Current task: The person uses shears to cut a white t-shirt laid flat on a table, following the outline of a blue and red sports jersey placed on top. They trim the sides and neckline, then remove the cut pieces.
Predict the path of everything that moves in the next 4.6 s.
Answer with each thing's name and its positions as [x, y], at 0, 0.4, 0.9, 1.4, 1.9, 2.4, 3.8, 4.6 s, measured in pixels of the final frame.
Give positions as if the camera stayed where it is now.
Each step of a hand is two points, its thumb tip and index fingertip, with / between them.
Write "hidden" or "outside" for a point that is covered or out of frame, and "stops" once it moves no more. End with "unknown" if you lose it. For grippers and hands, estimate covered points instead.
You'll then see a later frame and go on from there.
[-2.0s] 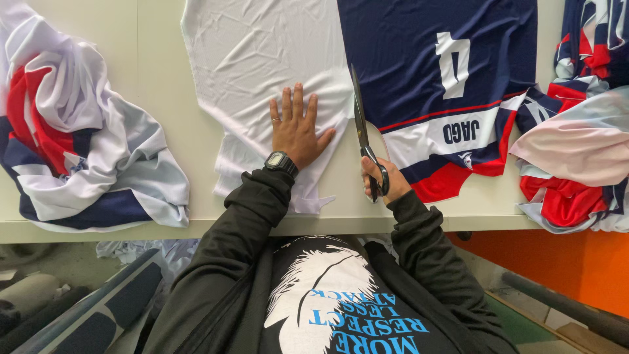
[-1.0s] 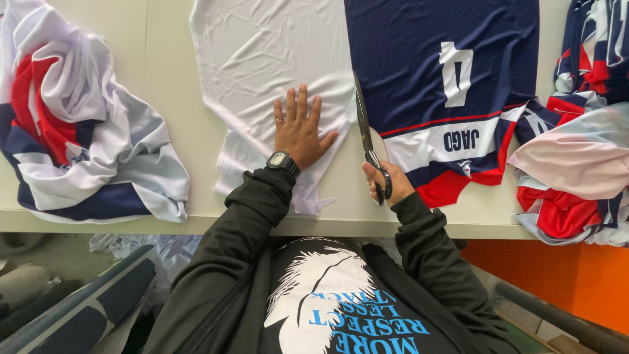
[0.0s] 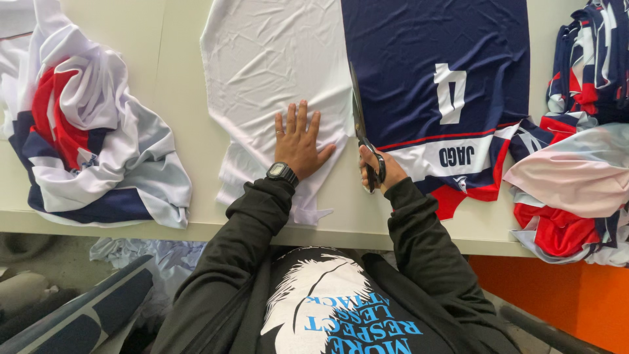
black-handled tailor's shears: [361, 132] [359, 132] [355, 131] [354, 111] [351, 101] [350, 102] [347, 61] [344, 63]
left hand: [332, 146]/[316, 112] [331, 146]/[315, 111] [333, 143]/[315, 106] [318, 91]/[299, 57] [318, 89]/[299, 55] [319, 88]/[298, 53] [317, 86]/[296, 49] [320, 69]/[293, 43]
right hand: [365, 145]/[362, 165] [360, 146]/[362, 165] [351, 145]/[356, 165] [353, 125]/[354, 145] [350, 114]/[354, 134] [346, 118]/[354, 134] [349, 68]/[351, 95] [340, 72]/[346, 94]

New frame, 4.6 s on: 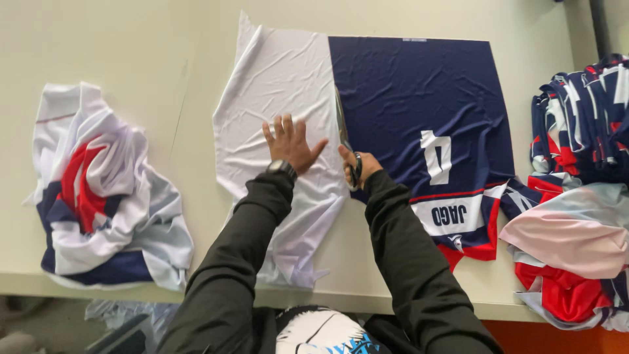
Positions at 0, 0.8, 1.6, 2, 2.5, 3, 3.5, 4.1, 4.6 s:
black-handled tailor's shears: [344, 138] [343, 113] [340, 97] [340, 95] [338, 87] [338, 78] [337, 78] [335, 66] [335, 66]
left hand: [323, 143]/[299, 121] [321, 114]/[307, 87] [321, 113]/[306, 86] [321, 113]/[305, 84] stops
right hand: [341, 145]/[347, 163] [341, 122]/[345, 142] [338, 104]/[344, 125] [337, 103]/[343, 124] [337, 95]/[341, 117] [337, 86]/[341, 108] [334, 86]/[341, 106] [334, 70]/[338, 94] [331, 73]/[338, 92]

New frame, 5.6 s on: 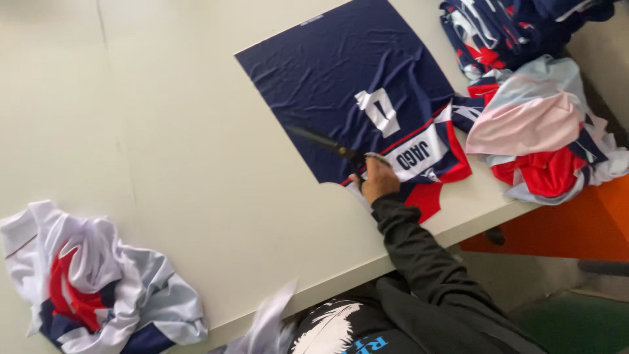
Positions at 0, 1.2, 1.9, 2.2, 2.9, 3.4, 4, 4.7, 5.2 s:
black-handled tailor's shears: [344, 151] [397, 134] [422, 191] [443, 239] [439, 175] [383, 170] [346, 81] [312, 163] [317, 55]
navy jersey back panel printed JAGO 4: [362, 93] [256, 163] [266, 188] [373, 139] [514, 85] stops
white fabric with NORD PRIME 4 jersey front print: [96, 287] [96, 287] [96, 287] [96, 287] [96, 287] [145, 208] [230, 230] [235, 207] [248, 191]
left hand: [265, 315]/[265, 294] [208, 204]/[194, 218] [291, 207]/[289, 193] [394, 105]/[399, 95] [269, 202]/[265, 191] [201, 235]/[197, 242] [262, 281]/[228, 251] [232, 229]/[229, 229] [166, 175]/[168, 175]
right hand: [350, 175]/[368, 157] [403, 164]/[421, 149] [410, 219]/[413, 210] [416, 259]/[432, 252] [423, 192]/[437, 188] [371, 207]/[379, 200] [335, 128]/[352, 123] [337, 173]/[340, 164] [337, 86]/[347, 72]

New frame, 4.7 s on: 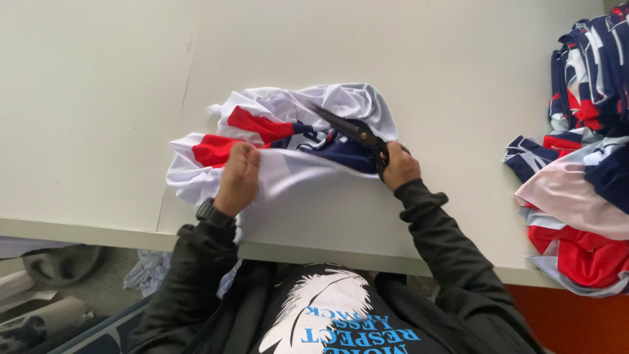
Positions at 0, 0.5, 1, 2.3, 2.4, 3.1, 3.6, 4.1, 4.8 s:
black-handled tailor's shears: [361, 135] [439, 27] [529, 40] [400, 124] [403, 131] [458, 94] [442, 55] [413, 111] [349, 292]
white fabric with NORD PRIME 4 jersey front print: [287, 143] [311, 137] [358, 37] [335, 91] [330, 90] [330, 90] [341, 112] [326, 109] [308, 138]
left hand: [264, 161]/[260, 159] [221, 72]/[222, 73] [236, 46]/[247, 31] [280, 164]/[269, 139] [266, 150]/[249, 121] [251, 120]/[230, 110] [259, 86]/[229, 61] [280, 199]/[259, 169] [285, 228]/[256, 193]
right hand: [379, 156]/[387, 151] [439, 72]/[457, 63] [496, 33]/[514, 41] [410, 150]/[429, 135] [417, 157]/[436, 144] [458, 128]/[480, 123] [438, 86]/[462, 72] [400, 153]/[409, 147] [356, 323]/[358, 325]

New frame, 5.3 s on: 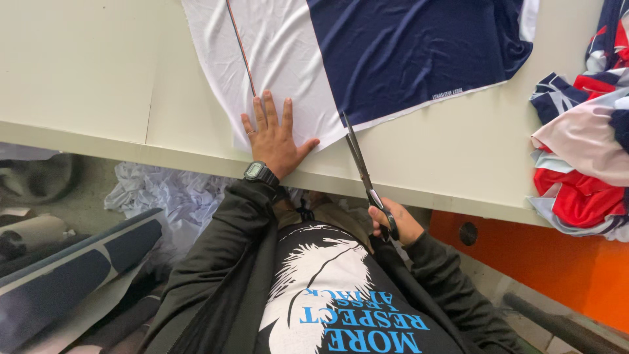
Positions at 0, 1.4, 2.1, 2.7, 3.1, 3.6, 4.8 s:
black-handled tailor's shears: [368, 183] [360, 178] [353, 157] [352, 154] [352, 154] [346, 125] [344, 122]
right hand: [372, 208]/[373, 214] [360, 205]/[363, 213] [354, 181]/[358, 195] [353, 177]/[357, 190] [351, 178]/[356, 189] [350, 145]/[353, 163] [346, 144]/[353, 160]

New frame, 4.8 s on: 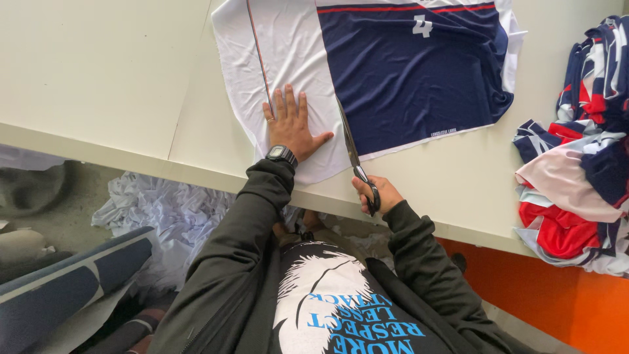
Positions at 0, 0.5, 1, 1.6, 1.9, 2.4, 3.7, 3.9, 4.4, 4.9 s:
black-handled tailor's shears: [353, 157] [349, 136] [346, 134] [344, 135] [344, 123] [339, 109] [339, 103] [337, 94] stops
right hand: [354, 177]/[359, 192] [351, 151]/[352, 171] [347, 149]/[350, 168] [342, 152]/[349, 169] [345, 137]/[349, 157] [342, 122]/[345, 143] [341, 115]/[344, 137] [338, 107]/[341, 128] [335, 100]/[340, 120] [338, 107]/[345, 126]

